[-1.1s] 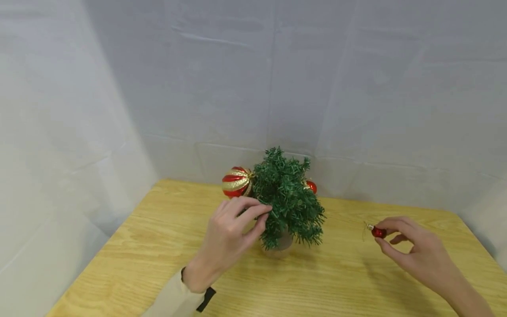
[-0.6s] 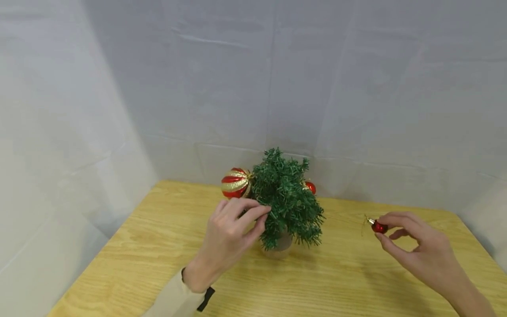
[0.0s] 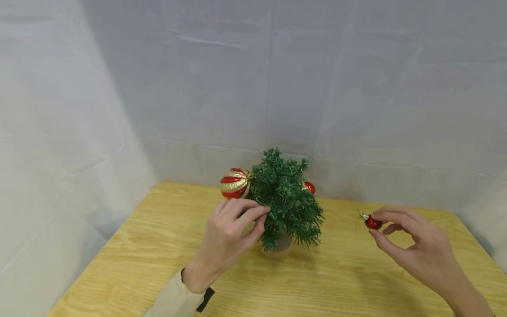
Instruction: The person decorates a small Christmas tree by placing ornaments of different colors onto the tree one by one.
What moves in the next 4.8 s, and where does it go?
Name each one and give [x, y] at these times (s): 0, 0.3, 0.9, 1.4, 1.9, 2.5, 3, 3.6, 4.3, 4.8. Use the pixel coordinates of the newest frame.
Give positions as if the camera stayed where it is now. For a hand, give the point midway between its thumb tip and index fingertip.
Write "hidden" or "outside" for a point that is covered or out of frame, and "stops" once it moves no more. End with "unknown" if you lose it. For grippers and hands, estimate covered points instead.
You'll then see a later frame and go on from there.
small shiny red ball ornament: [374, 223] [369, 220] [360, 221] [351, 222] [335, 222] [320, 228] [313, 233] [313, 234] [328, 237] [329, 248]
left hand: [259, 211] [259, 211] [259, 213] [259, 212] [264, 217] [286, 235] [285, 233] [288, 237] [279, 233] [278, 231]
right hand: [362, 226] [359, 225] [350, 228] [342, 230] [327, 229] [311, 235] [305, 239] [304, 242] [309, 241] [300, 244]

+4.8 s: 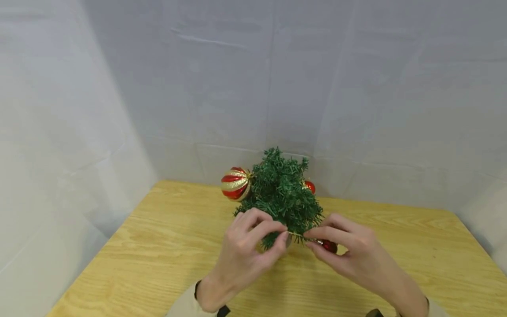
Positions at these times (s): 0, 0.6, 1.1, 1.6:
small shiny red ball ornament: [329, 247] [309, 242] [311, 226] [305, 217]
left hand: [278, 230] [278, 226] [277, 214] [277, 205]
right hand: [300, 243] [301, 232] [303, 211] [296, 204]

